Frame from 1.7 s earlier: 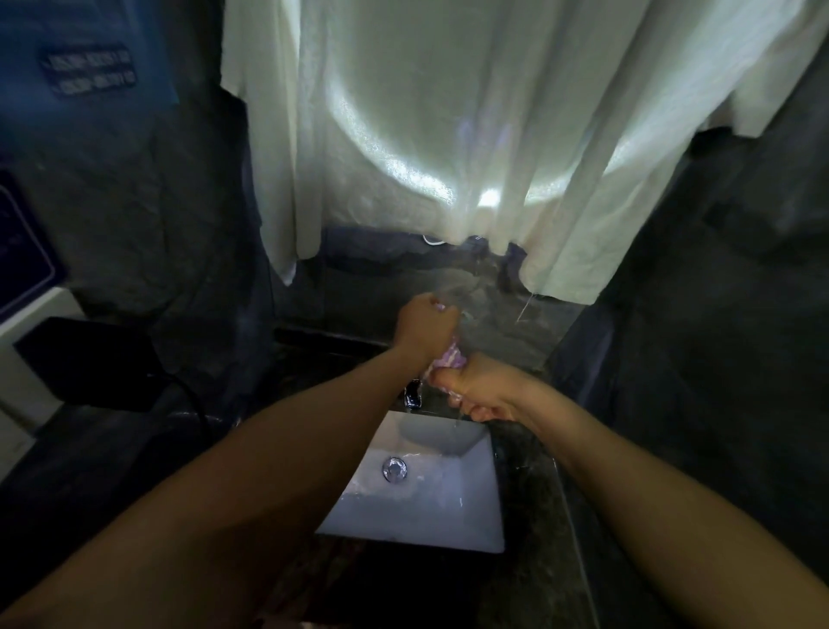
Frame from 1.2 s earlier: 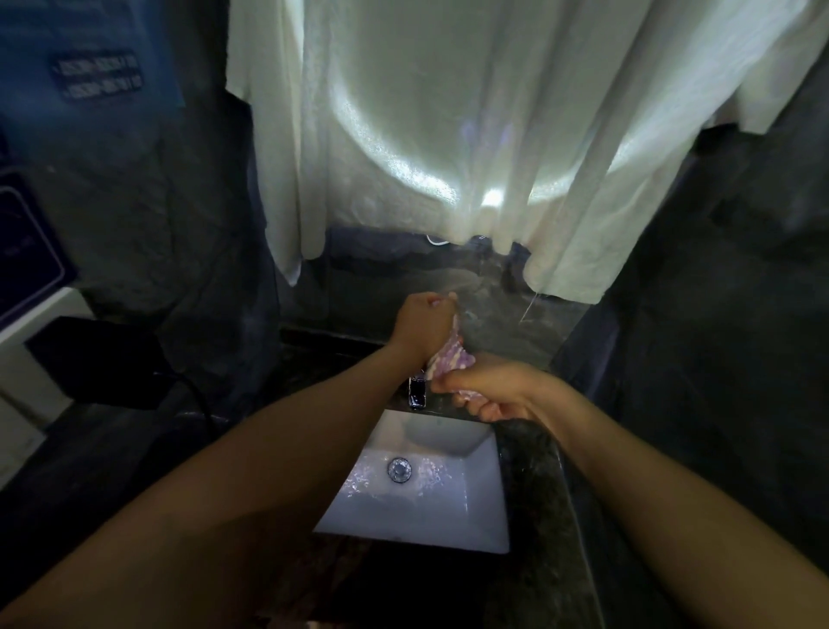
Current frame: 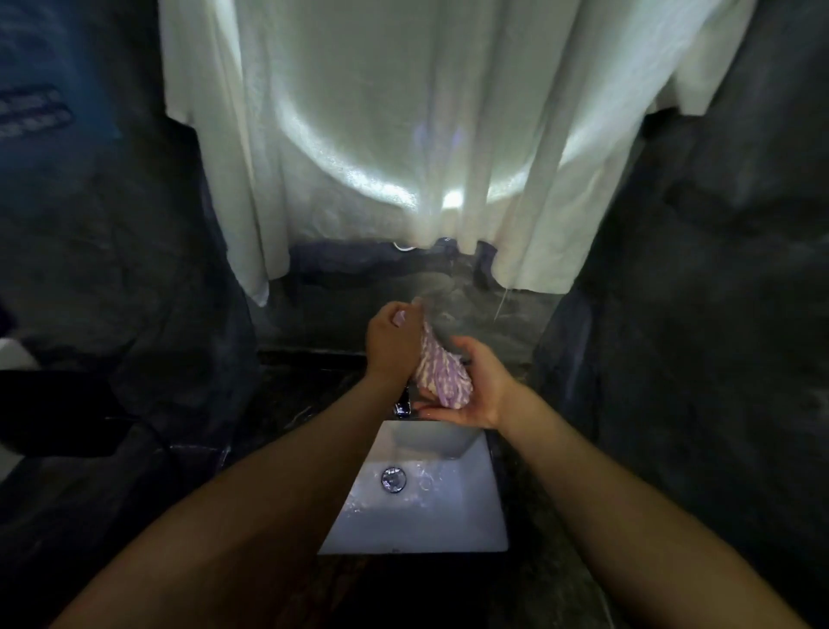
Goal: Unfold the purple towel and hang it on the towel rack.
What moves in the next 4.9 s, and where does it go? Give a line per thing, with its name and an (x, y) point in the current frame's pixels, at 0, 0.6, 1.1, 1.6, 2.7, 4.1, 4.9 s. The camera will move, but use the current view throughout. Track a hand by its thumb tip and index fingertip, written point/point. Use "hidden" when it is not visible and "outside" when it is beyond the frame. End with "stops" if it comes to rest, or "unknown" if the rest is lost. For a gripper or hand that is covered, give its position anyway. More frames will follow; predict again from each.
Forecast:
purple and white striped towel: (440, 367) (443, 351) (425, 351) (437, 349) outside hidden hidden
left hand: (417, 303)/(419, 326) (449, 311)/(461, 298) (397, 311)/(396, 320) (410, 303)/(422, 328) outside unknown
right hand: (447, 343)/(418, 370) (438, 344)/(439, 363) (444, 328)/(444, 346) (468, 316)/(465, 346) outside unknown

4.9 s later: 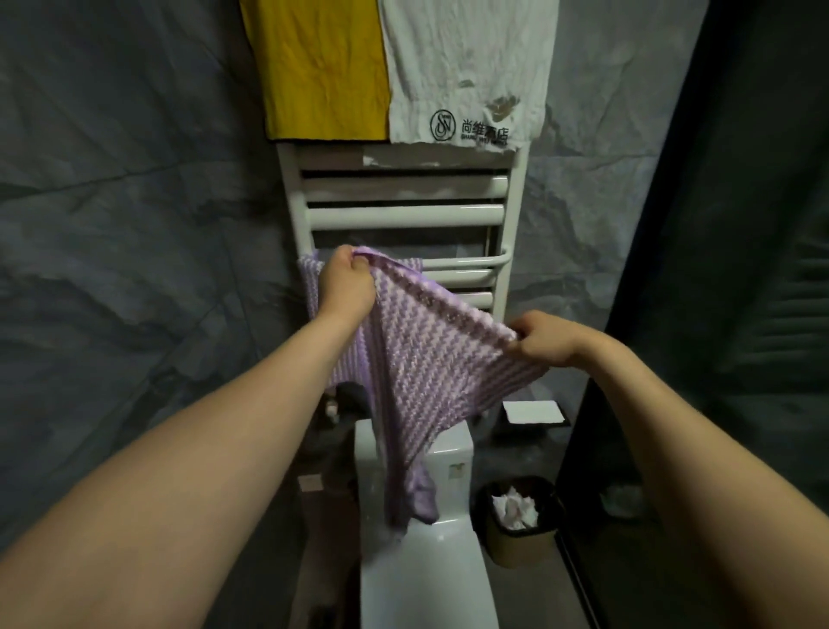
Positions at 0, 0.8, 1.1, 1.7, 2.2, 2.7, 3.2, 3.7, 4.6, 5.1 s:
purple and white striped towel: (425, 363) (419, 346) (436, 393) (440, 385) (452, 409) (425, 345) (428, 268) (458, 264) (451, 307) (454, 310)
left hand: (355, 258)/(367, 261) (332, 249)/(348, 250) (336, 275)/(332, 275) (349, 315)/(337, 335) (385, 325)/(374, 303) (371, 260)/(375, 268) (391, 197)/(393, 199) (422, 201)/(419, 205) (439, 242)/(430, 252) (439, 250)/(428, 262)
right hand: (504, 349)/(516, 355) (503, 262)/(493, 266) (534, 291)/(525, 300) (544, 337)/(533, 340) (503, 339)/(495, 298) (490, 266)/(483, 271) (503, 192)/(500, 191) (498, 195)/(496, 198) (464, 254)/(476, 263) (504, 225)/(503, 232)

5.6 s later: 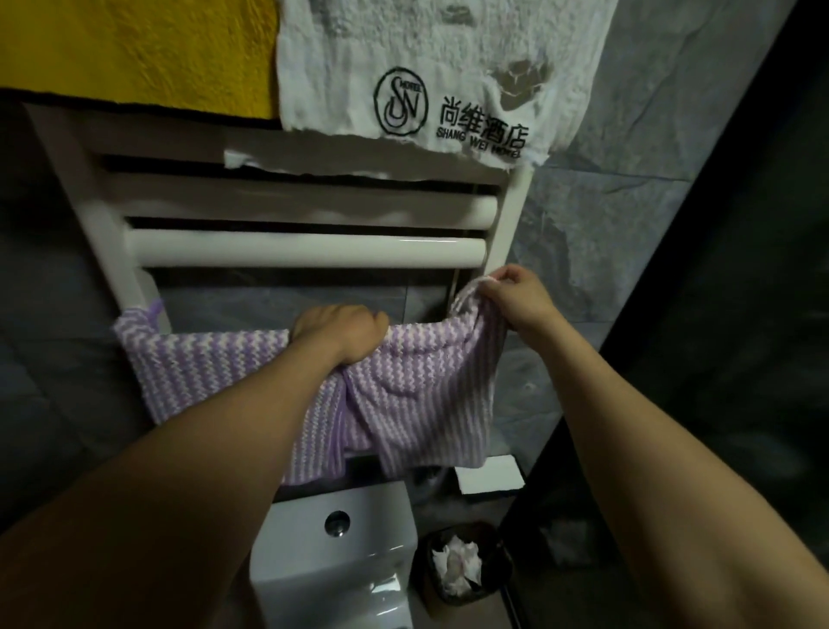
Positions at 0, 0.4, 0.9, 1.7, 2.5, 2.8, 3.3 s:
purple and white striped towel: (425, 389) (414, 407) (419, 405) (412, 405) (415, 400) stops
left hand: (380, 312)/(361, 320) (379, 310)/(358, 319) (339, 315)/(330, 348) (332, 313)/(316, 330) (327, 304)/(311, 331) (325, 307)/(312, 312) (357, 319)/(336, 333)
right hand: (481, 290)/(488, 292) (468, 307)/(475, 309) (467, 314)/(485, 309) (468, 294)/(471, 319) (487, 296)/(496, 310) (502, 279)/(508, 298) (498, 306)/(498, 303)

